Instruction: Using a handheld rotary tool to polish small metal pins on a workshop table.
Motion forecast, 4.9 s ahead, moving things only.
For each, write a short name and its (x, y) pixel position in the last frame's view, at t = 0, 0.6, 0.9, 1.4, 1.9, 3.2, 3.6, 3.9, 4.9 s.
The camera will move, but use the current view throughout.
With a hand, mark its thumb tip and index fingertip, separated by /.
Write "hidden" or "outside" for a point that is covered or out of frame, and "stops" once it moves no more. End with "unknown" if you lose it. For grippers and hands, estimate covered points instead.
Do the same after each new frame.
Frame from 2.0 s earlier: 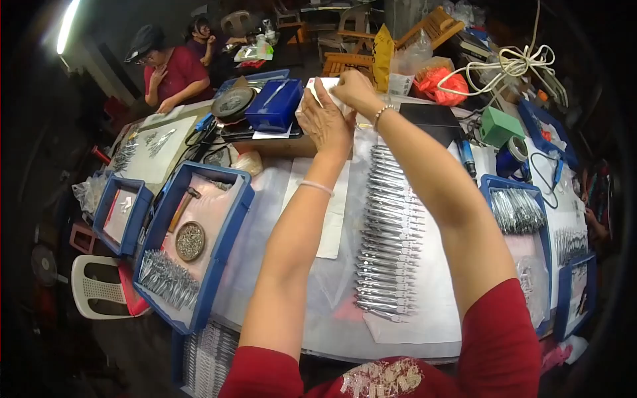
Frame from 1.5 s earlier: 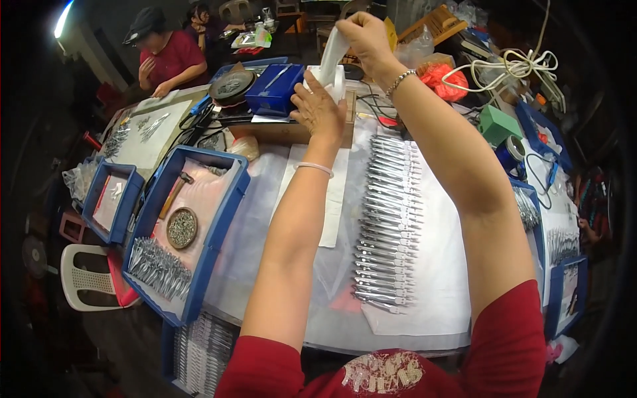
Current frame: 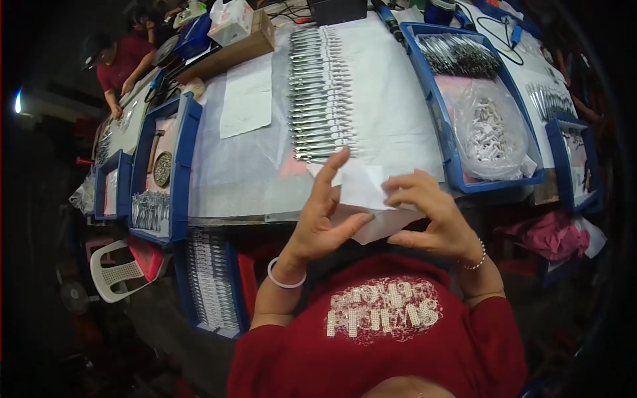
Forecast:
white paper tissue: (366, 199) (382, 179) (365, 221) (370, 227) (379, 233) (400, 230) (396, 231) (394, 222) (392, 206)
left hand: (367, 220)/(341, 150) (365, 237)/(366, 212) (348, 214)/(364, 211) (362, 237)/(364, 216) (351, 249)/(369, 236) (370, 225)/(379, 213) (366, 221)/(375, 212) (377, 221)/(375, 193) (375, 170)/(387, 154)
right hand: (395, 238)/(397, 204) (399, 215)/(400, 207) (393, 248)/(399, 210) (389, 224)/(380, 214) (405, 203)/(389, 194) (413, 209)/(407, 205) (408, 219)/(403, 208) (406, 219)/(404, 213) (405, 225)/(407, 222)

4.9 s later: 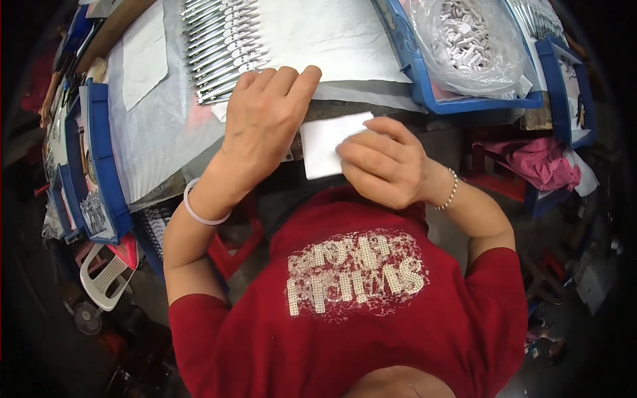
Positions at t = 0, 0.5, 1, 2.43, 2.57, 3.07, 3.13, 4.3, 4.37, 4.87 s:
white paper tissue: (332, 145) (332, 138) (340, 134) (331, 131) stops
left hand: (299, 98)/(314, 72) (317, 174)/(322, 158) (314, 162)/(321, 149) (280, 182)/(274, 175) (247, 194)/(239, 189) (173, 263)/(104, 186) (152, 186)/(117, 111) (162, 121)/(165, 110) (160, 124)/(163, 113) (171, 135)/(175, 124)
right hand: (356, 169)/(357, 166) (361, 152)/(353, 145) (382, 137)/(376, 128) (246, 375)/(253, 378) (179, 344)/(172, 339) (151, 212)/(145, 192) (147, 188)/(141, 176) unknown

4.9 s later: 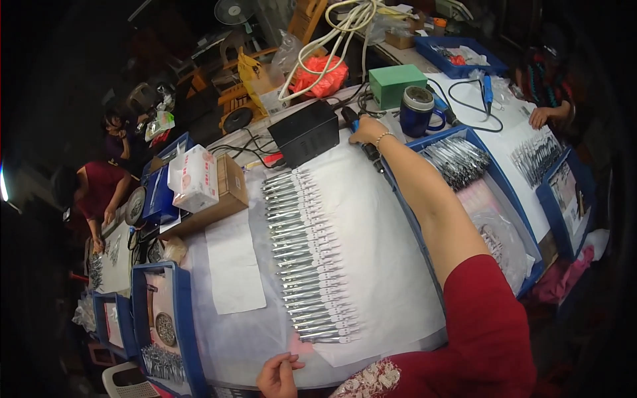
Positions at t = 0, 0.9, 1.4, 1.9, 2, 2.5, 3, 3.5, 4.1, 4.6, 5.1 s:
blue and black corded rotary tool: (362, 137) (457, 155) (595, 301) (581, 326) (577, 322) (550, 331) (531, 340) outside (520, 372) (528, 333) (503, 363)
left hand: (286, 362)/(287, 354) (322, 350)/(327, 338) (410, 192)/(429, 192) (290, 134)/(301, 125) (300, 133)/(299, 125) (371, 141)/(371, 139) (397, 247)/(389, 235) outside/(428, 385) outside/(389, 376) (407, 385)/(395, 360) (419, 396)/(399, 367)
right hand: (351, 140)/(364, 124) (462, 133)/(442, 129) unknown

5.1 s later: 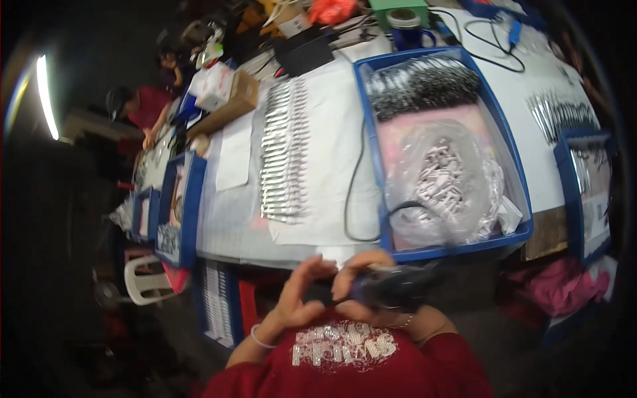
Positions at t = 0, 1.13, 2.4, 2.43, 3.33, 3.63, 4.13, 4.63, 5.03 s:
blue and black corded rotary tool: (378, 289) (297, 284) (387, 299) (388, 302) (334, 291) (353, 272) (373, 283) (372, 282) (362, 287)
metal drawing compass with white head: hidden (283, 211) (314, 267) (315, 269) (363, 138) (317, 128) (319, 285) (334, 285) (333, 283)
left hand: (323, 302)/(315, 255) (297, 216)/(293, 207) (321, 259)/(326, 251) (323, 259)/(329, 251) (379, 140)/(380, 130) (323, 129)/(328, 120) (319, 274)/(335, 287) (335, 268)/(347, 284) (332, 267)/(345, 283)
right hand: (336, 311)/(346, 264) (282, 296)/(310, 263) (359, 305)/(365, 279) (359, 309)/(364, 282) (325, 317)/(327, 291) (330, 295)/(326, 267) (355, 296)/(358, 272) (352, 296)/(356, 275) (340, 300)/(347, 273)

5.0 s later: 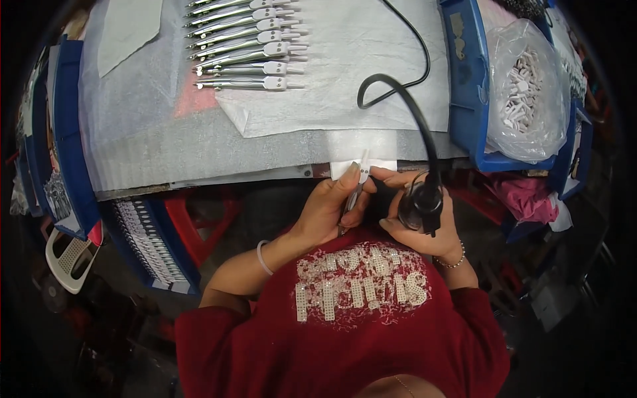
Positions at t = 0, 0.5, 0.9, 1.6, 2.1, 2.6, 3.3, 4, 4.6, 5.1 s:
blue and black corded rotary tool: (422, 205) (471, 226) (425, 264) (413, 258) (415, 268) (422, 257) (428, 261) (429, 256) (417, 254) (417, 255)
metal drawing compass with white head: (354, 194) (361, 186) (365, 183) (369, 185) (379, 196) (373, 189) stops
left hand: (348, 168)/(373, 192) (360, 175)/(379, 193) (372, 186)/(385, 194) (375, 188)/(390, 195) (385, 200)/(397, 211) (380, 192)/(392, 205) (379, 194)/(392, 203) (380, 196)/(393, 204) (378, 194)/(388, 208) (378, 193)/(386, 208)
right hand: (382, 224)/(388, 180) (430, 234)/(462, 179) (400, 322)/(470, 294) (384, 320)/(445, 294) (379, 333)/(432, 300) (391, 320)/(456, 283) (392, 322)/(454, 286) (394, 320)/(452, 278) (395, 333)/(443, 283) (387, 320)/(439, 282)

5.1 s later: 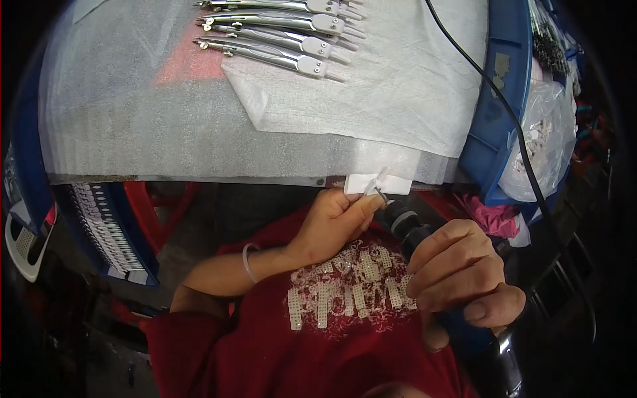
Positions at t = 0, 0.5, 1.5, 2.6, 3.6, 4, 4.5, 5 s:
blue and black corded rotary tool: (448, 287) (461, 287) (514, 281) (495, 255) (499, 279) (496, 281) (494, 278) (437, 234)
metal drawing compass with white head: (367, 194) (366, 193) (360, 173) outside outside stops
metal drawing compass with white head: hidden hidden hidden hidden (301, 19) (301, 26) (356, 182) (361, 191)
left hand: (376, 199)/(381, 214) (375, 201)/(383, 217) (374, 176)/(381, 190) outside (301, 34)/(329, 17) (319, 47)/(332, 28) (359, 191)/(374, 161) (363, 174)/(375, 196)
right hand: (414, 342)/(471, 313) (423, 342)/(486, 312) (499, 321)/(554, 266) (481, 274)/(512, 226) (477, 303)/(508, 251) (471, 297)/(502, 250) (456, 292)/(503, 255) (393, 224)/(421, 199)

